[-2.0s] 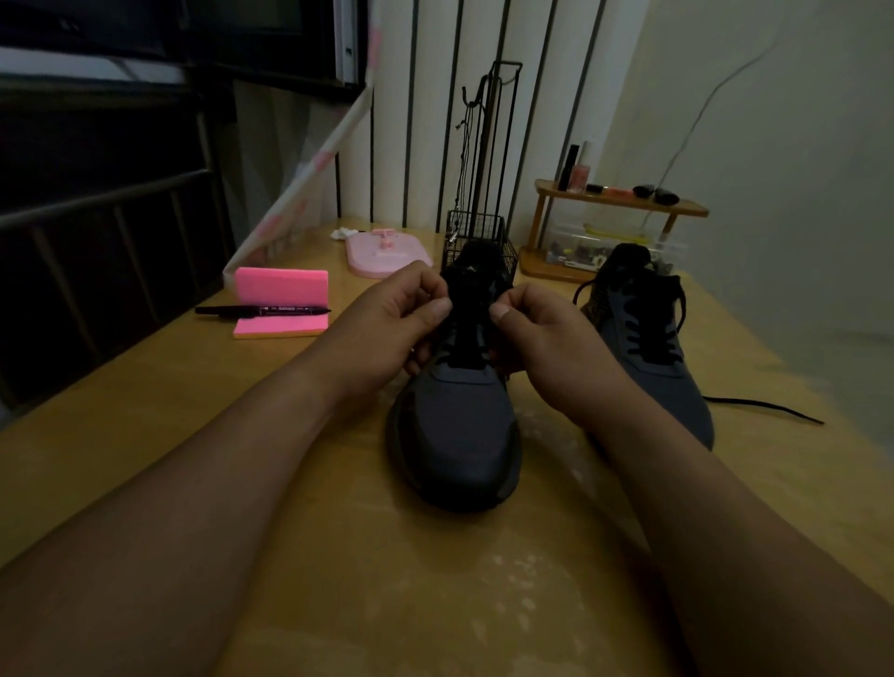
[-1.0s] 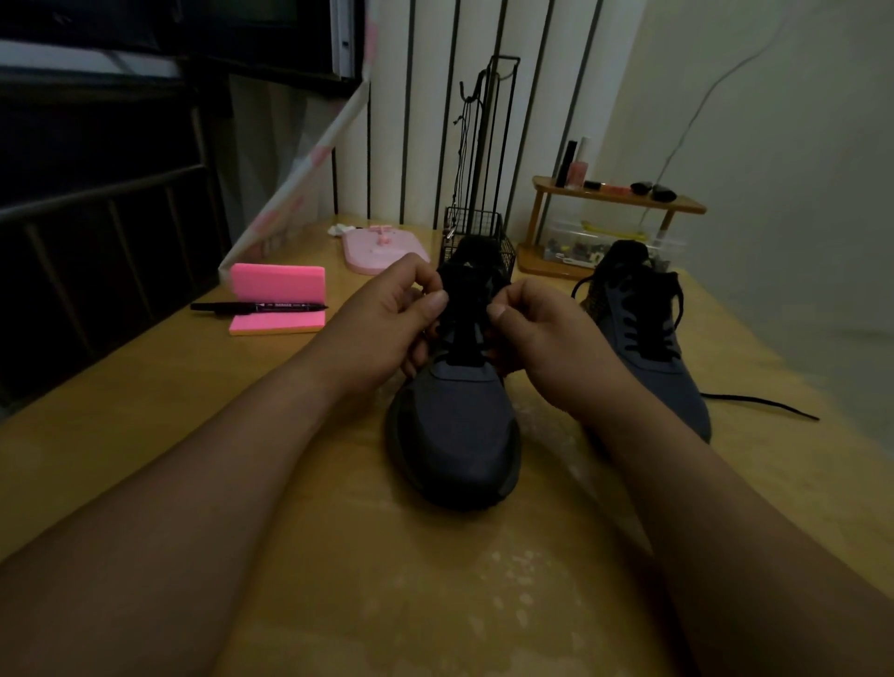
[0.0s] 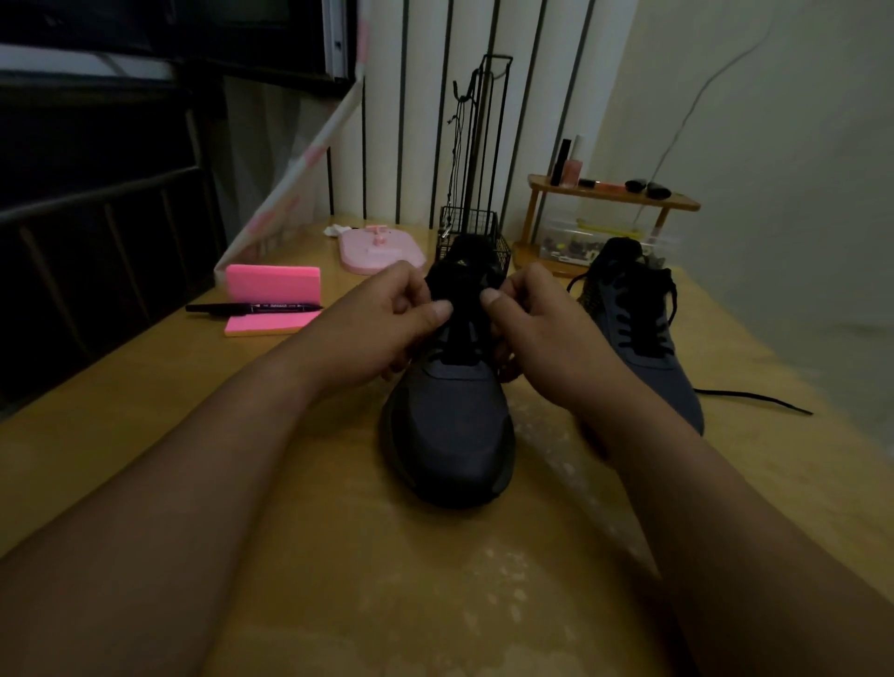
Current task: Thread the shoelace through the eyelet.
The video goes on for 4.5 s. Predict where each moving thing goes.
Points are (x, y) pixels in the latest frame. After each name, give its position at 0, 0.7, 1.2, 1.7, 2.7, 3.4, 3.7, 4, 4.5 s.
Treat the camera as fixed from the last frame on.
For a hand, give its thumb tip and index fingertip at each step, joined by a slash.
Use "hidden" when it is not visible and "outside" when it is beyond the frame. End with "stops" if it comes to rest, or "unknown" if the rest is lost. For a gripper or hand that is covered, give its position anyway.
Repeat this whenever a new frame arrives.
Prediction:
left hand: (447, 305)/(433, 309) (462, 312)/(435, 311) (456, 302)/(431, 318) (451, 289)/(432, 332) (455, 333)/(430, 331) (435, 289)/(440, 281) (448, 285)/(451, 284) (441, 279)/(444, 283) (446, 285)/(449, 288)
right hand: (482, 291)/(494, 305) (472, 320)/(492, 319) (464, 306)/(489, 327) (485, 303)/(481, 336) (466, 328)/(483, 348) (490, 293)/(491, 290) (488, 286)/(492, 291) (497, 280)/(495, 293) (499, 284)/(496, 293)

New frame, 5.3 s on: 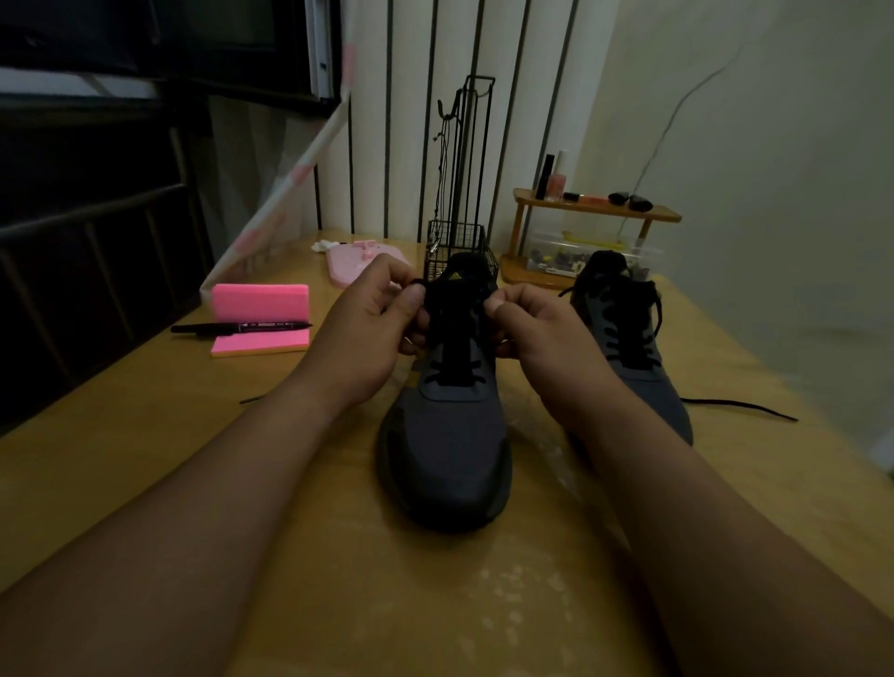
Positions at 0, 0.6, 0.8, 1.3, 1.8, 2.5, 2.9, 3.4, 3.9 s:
left hand: (416, 288)/(423, 296) (425, 298)/(433, 304) (425, 302)/(430, 307) (427, 302)/(433, 306) (423, 306)/(432, 306) (421, 302)/(425, 306) (420, 300)/(425, 306) (409, 279)/(425, 312) (418, 299)/(425, 290)
right hand: (489, 301)/(482, 314) (492, 299)/(484, 313) (489, 293)/(486, 309) (484, 299)/(482, 309) (487, 304)/(487, 315) (491, 299)/(492, 311) (498, 298)/(497, 309) (494, 291)/(485, 312) (488, 293)/(491, 293)

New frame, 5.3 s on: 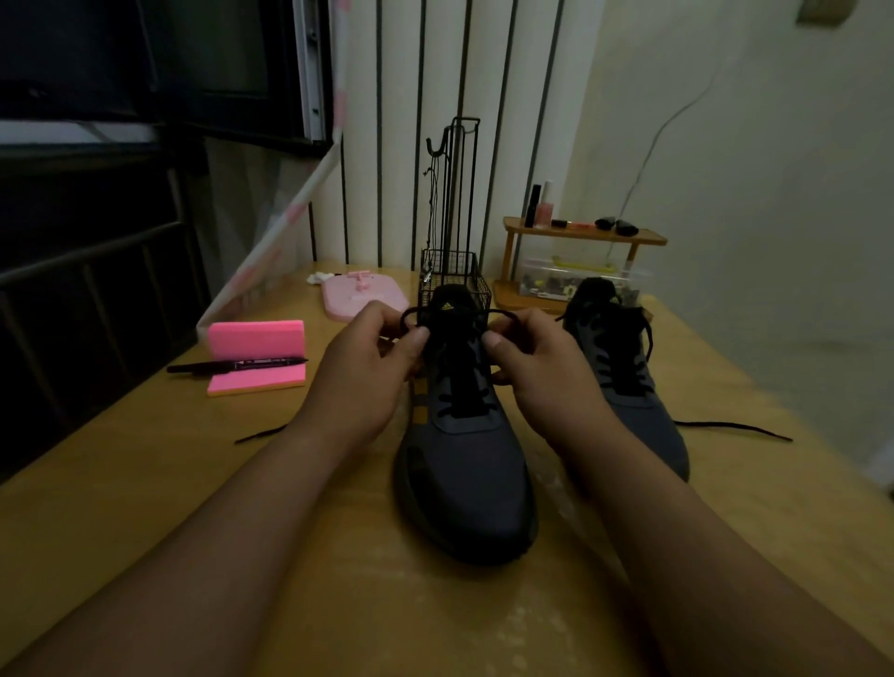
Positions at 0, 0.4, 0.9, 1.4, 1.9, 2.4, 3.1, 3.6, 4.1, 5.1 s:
left hand: (417, 324)/(416, 333) (401, 311)/(412, 330) (399, 328)/(402, 333) (402, 312)/(408, 321) (443, 327)/(440, 299) (452, 327)/(444, 303) (441, 325)/(441, 307) (408, 320)/(402, 365) (444, 346)/(431, 355) (446, 377)/(428, 401)
right hand: (490, 328)/(488, 329) (504, 337)/(494, 325) (502, 325)/(502, 338) (498, 316)/(492, 315) (453, 334)/(462, 299) (476, 332)/(475, 316) (476, 334)/(479, 318) (510, 317)/(510, 338) (458, 356)/(474, 379) (455, 375)/(466, 394)

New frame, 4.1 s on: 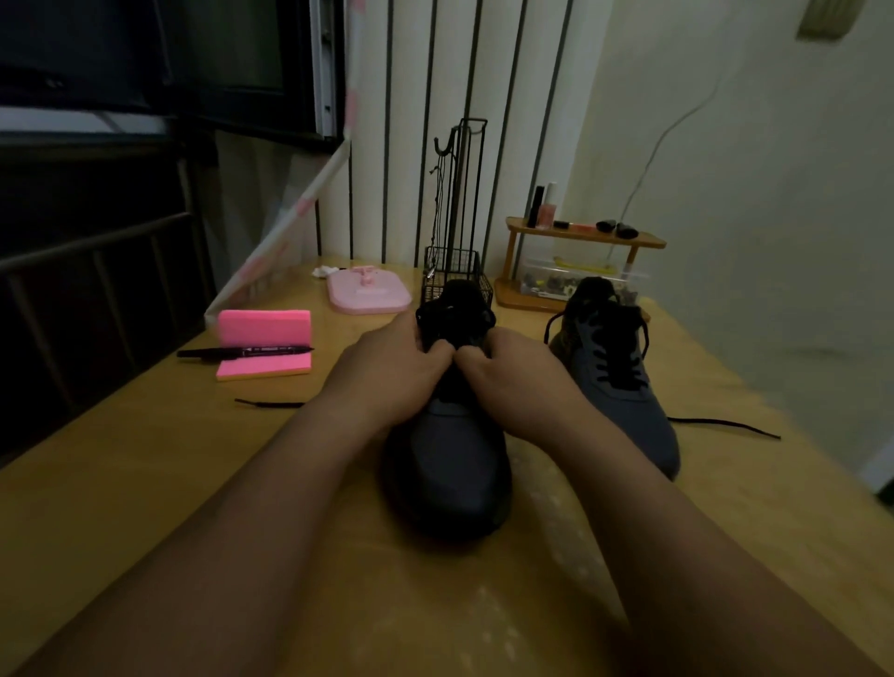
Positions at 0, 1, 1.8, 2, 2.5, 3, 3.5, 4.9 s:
dark gray sneaker with black laces: (450, 416) (450, 414) (454, 415) (462, 413) (465, 412) (465, 415) (492, 377) outside
dark gray sneaker with black laces: (616, 381) (616, 381) (616, 381) (616, 381) (616, 381) (616, 381) (616, 381) outside
left hand: (447, 338)/(435, 346) (450, 366)/(431, 388) (442, 385)/(428, 405) (408, 390)/(395, 404) (423, 325)/(400, 318) (458, 380)/(443, 389) (485, 338)/(466, 359) outside
right hand: (461, 347)/(476, 370) (458, 364)/(468, 384) (466, 380)/(475, 393) (488, 357)/(491, 387) (507, 317)/(524, 335) (487, 379)/(516, 399) (515, 339)/(524, 357) outside

